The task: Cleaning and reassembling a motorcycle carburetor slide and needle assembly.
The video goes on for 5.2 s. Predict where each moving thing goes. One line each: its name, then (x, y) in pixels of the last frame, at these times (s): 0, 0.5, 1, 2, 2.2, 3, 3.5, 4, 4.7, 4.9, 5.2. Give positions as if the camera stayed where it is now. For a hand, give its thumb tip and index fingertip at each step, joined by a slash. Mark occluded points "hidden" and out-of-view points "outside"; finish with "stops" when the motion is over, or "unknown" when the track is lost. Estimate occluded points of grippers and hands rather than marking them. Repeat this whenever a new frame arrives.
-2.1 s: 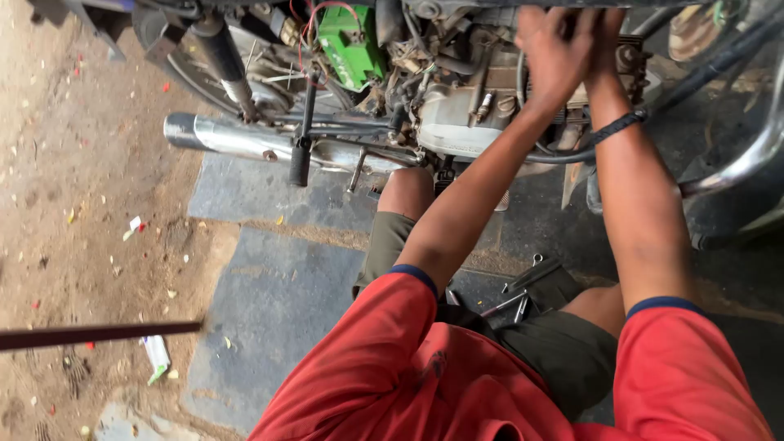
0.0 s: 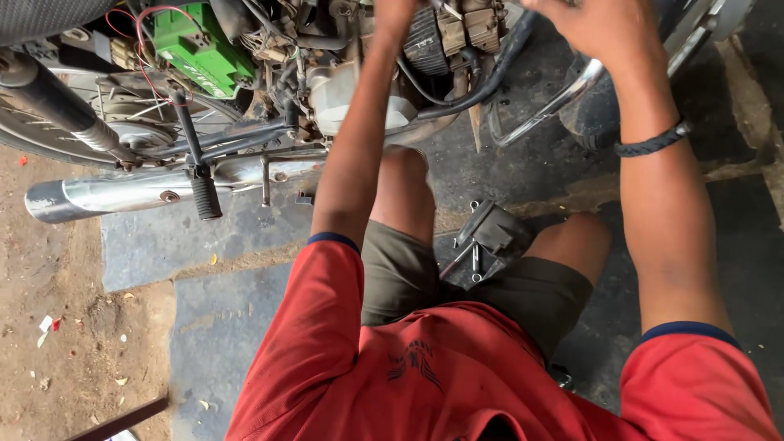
dark cylindrical carburetor slide: hidden hidden (578, 56) (527, 92) (524, 98) (536, 99) (538, 96) (534, 101) (548, 117) (545, 119) (541, 119)
metal coil spring: hidden (498, 65) (549, 40) (506, 78) (508, 84) hidden hidden (519, 82) hidden hidden hidden
thin metal jet needle: hidden hidden (601, 73) (554, 113) (554, 122) (558, 124) (560, 125) hidden hidden hidden hidden
black throttle cable with metal cap: hidden (489, 52) (544, 23) hidden hidden hidden hidden hidden hidden hidden hidden

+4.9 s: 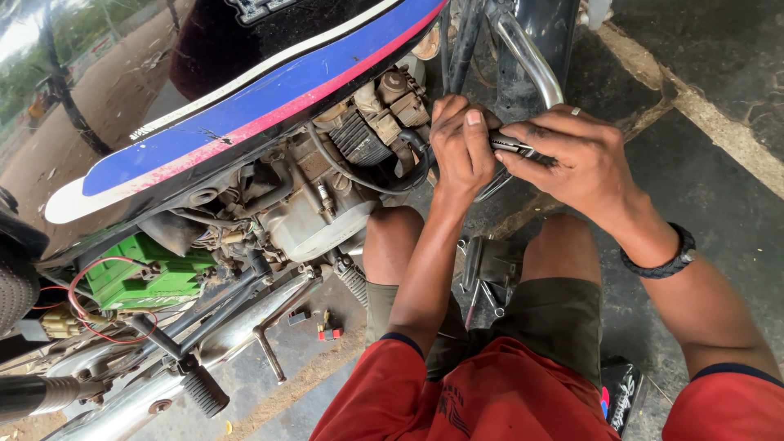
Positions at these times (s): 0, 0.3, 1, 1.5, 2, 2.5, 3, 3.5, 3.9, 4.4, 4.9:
dark cylindrical carburetor slide: (510, 145) (505, 146) (520, 135) (529, 140) (524, 134) (517, 162) (582, 204) (603, 229) (570, 255) (576, 241) (572, 240)
left hand: (472, 110)/(494, 128) (476, 118)/(497, 129) (497, 90)/(494, 118) (498, 92)/(495, 119) (500, 96)/(499, 119) (483, 118)/(480, 143) (503, 222)/(460, 198) (469, 227)/(464, 230) (469, 215)/(460, 212) (588, 241)/(592, 207) (569, 231)/(581, 202)
right hand: (505, 156)/(509, 130) (507, 158)/(506, 134) (509, 144)/(518, 118) (523, 142)/(530, 132) (518, 154)/(524, 122) (514, 176)/(516, 151) (587, 215)/(586, 196) (616, 237)/(607, 239) (568, 261)/(571, 251) (578, 235)/(583, 207) (563, 229)/(548, 211)

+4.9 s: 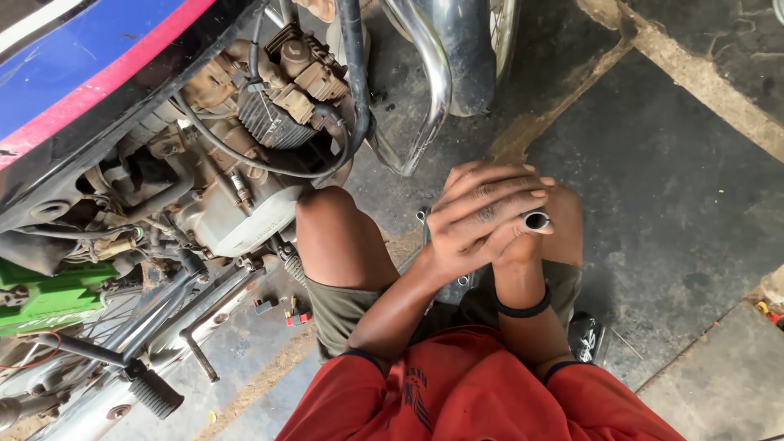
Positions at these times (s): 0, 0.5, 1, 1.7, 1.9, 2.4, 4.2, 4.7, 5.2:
dark cylindrical carburetor slide: (537, 220) (533, 214) (531, 210) (510, 173) (481, 154) (440, 155) hidden (374, 193) (380, 211)
thin metal jet needle: hidden hidden hidden (536, 166) (518, 151) (466, 153) hidden (370, 203) (344, 241)
left hand: (528, 227)/(540, 193) (526, 218)/(542, 191) (524, 215)/(532, 187) (524, 180)/(514, 157) (501, 145)/(496, 131) (456, 117)/(471, 125) (532, 139)/(549, 147) (335, 186)/(365, 180) (269, 216)/(313, 175)
right hand: (529, 200)/(513, 180) (551, 210)/(531, 181) (549, 208)/(539, 176) (562, 169)/(543, 168) (537, 148)/(535, 149) (470, 149)/(472, 142) unknown

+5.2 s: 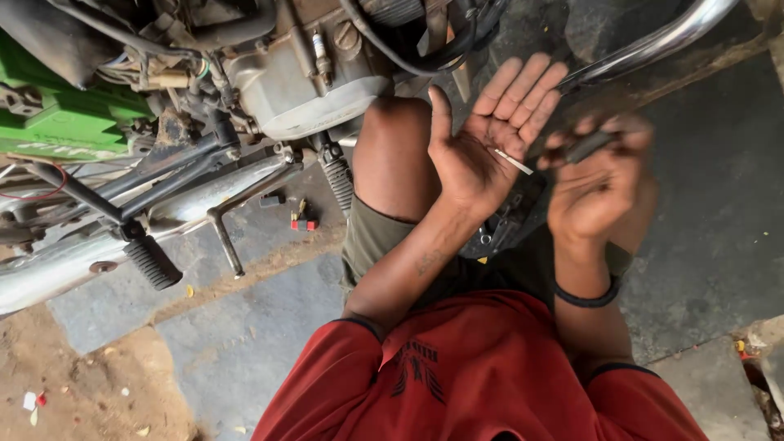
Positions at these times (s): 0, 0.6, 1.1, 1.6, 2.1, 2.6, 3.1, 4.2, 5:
dark cylindrical carburetor slide: (588, 146) (567, 187) (710, 209) (705, 222) (700, 234) (691, 231) (666, 213) (689, 206) (687, 211)
thin metal jet needle: (513, 162) (509, 156) (675, 152) (681, 185) (666, 191) (667, 192) (668, 203) (661, 166) (651, 173)
left hand: (429, 88)/(522, 60) (420, 91)/(521, 65) (603, 101)/(648, 126) (657, 176)/(721, 181) (664, 177)/(692, 186) (659, 184)/(681, 186) (674, 210)/(691, 196) (636, 136)/(639, 145) (627, 155)/(650, 156)
right hand: (608, 143)/(595, 127) (524, 164)/(536, 163) (687, 186)/(680, 169) (711, 229)/(680, 205) (686, 226)/(654, 202) (669, 217)/(649, 194) (650, 192)/(636, 179) (676, 192)/(672, 171) (665, 201)/(658, 183)

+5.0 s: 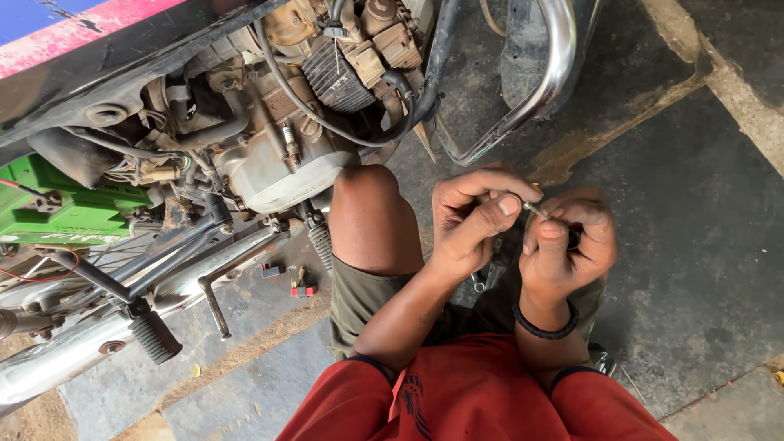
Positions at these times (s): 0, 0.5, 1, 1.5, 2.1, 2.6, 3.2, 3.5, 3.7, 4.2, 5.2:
dark cylindrical carburetor slide: (573, 235) (566, 234) (571, 241) (574, 245) (568, 248) (580, 250) (582, 248) (582, 248) (584, 250) (591, 251) hidden
thin metal jet needle: (535, 211) (534, 222) (535, 227) (533, 231) (538, 240) (553, 235) (552, 230) (551, 235) (556, 240) (550, 237) (539, 232)
left hand: (508, 200)/(529, 198) (521, 220)/(534, 218) (520, 222)/(537, 222) (519, 224)/(534, 226) (537, 245)/(543, 226) (549, 244)/(554, 222) (534, 236)/(541, 220) (534, 239)/(541, 227) (540, 240)/(540, 227) (547, 245)/(547, 227) (527, 229)/(529, 221)
right hand: (549, 230)/(553, 218) (543, 230)/(545, 213) (548, 230)/(552, 218) (548, 235)/(555, 222) (540, 237)/(551, 224) (554, 246)/(557, 223) (559, 238)/(551, 215) (559, 241)/(553, 220) (562, 248)/(557, 223) (569, 244)/(556, 228) (545, 219)/(550, 221)

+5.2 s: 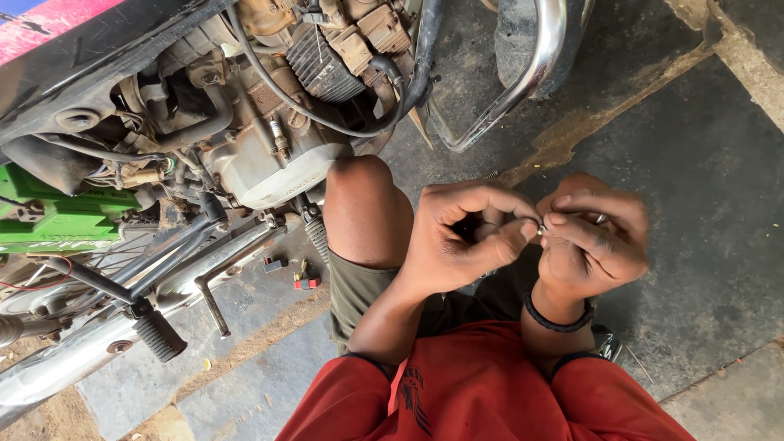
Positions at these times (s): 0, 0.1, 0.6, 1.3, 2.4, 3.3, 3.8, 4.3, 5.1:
dark cylindrical carburetor slide: hidden hidden hidden (580, 235) (577, 238) (587, 237) (588, 233) (598, 235) (607, 225)
thin metal jet needle: (541, 229) (543, 233) (534, 217) (529, 210) (523, 209) (541, 207) (545, 212) (561, 225) hidden
left hand: (528, 226)/(530, 219) (528, 228)/(532, 222) (519, 224)/(523, 217) (516, 212)/(518, 213) (513, 205)/(510, 214) (527, 215)/(531, 211) (534, 220)/(534, 212) (548, 235)/(553, 213) (554, 228)/(553, 209)
right hand: (548, 215)/(552, 218) (550, 210)/(554, 217) (541, 194)/(549, 205) (524, 215)/(544, 201) (521, 211)/(537, 202) (542, 212)/(550, 201) (553, 215)/(553, 204) (571, 235)/(564, 214) (580, 212)/(571, 203)

